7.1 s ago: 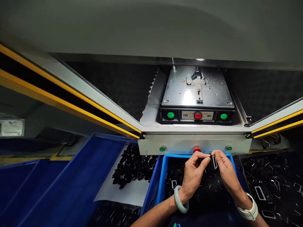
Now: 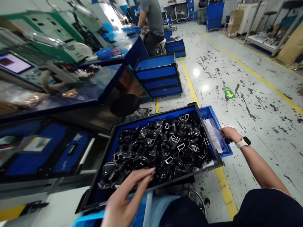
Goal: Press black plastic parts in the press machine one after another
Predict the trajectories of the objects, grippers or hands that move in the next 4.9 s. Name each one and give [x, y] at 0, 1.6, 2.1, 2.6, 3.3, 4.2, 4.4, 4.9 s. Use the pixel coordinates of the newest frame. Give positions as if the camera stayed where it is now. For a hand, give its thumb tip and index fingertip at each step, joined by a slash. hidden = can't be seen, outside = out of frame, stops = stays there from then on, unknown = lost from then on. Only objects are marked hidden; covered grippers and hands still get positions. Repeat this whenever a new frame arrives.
right hand: [220, 135]/[221, 132] [213, 133]/[214, 129] unknown

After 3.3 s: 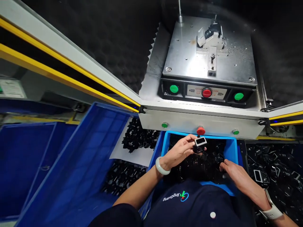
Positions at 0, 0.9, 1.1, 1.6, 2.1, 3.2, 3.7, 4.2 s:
black plastic part with silver rim: [214, 30] [214, 30] [214, 30] [217, 25] [235, 109] hidden hidden hidden
black plastic part with silver rim: [199, 145] [202, 128] [199, 118] [199, 32] [217, 26] [210, 34] stops
black plastic part with silver rim: hidden hidden hidden hidden hidden [157, 127] [160, 136] [191, 148]
left hand: [199, 144]/[200, 144] [196, 126]/[203, 124] [202, 120]/[204, 116] [199, 23]/[197, 30] [223, 28]/[219, 23] [164, 124]/[162, 124] [162, 132]/[161, 129] [189, 140]/[194, 143]
right hand: [229, 173]/[221, 173] [206, 132]/[207, 132] [206, 122]/[207, 124] [209, 25]/[218, 20] [231, 109]/[237, 98] [236, 132]/[237, 132] [231, 141]/[232, 135] [195, 155]/[192, 140]

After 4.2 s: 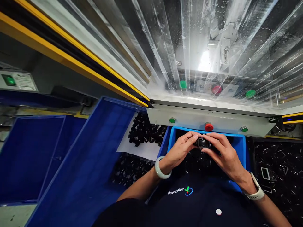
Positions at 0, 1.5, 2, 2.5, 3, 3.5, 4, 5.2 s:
black plastic part with silver rim: [203, 143] hidden [239, 9] [235, 12] [226, 23] stops
black plastic part with silver rim: hidden hidden hidden hidden hidden hidden [204, 148] [205, 123]

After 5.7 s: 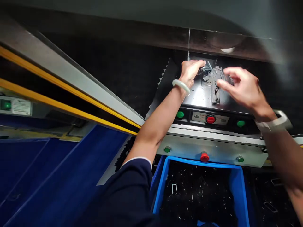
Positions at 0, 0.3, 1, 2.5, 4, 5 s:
black plastic part with silver rim: [205, 67] [206, 72] [207, 84] [207, 84] hidden hidden
black plastic part with silver rim: hidden hidden hidden [203, 175] [220, 74] hidden

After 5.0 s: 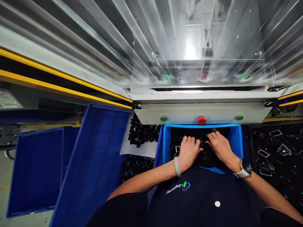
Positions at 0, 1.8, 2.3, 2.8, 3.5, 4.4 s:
left hand: [201, 149]/[199, 147] outside [210, 3]/outside [171, 122]/[171, 110] [189, 154]/[191, 147] [188, 125]/[190, 134]

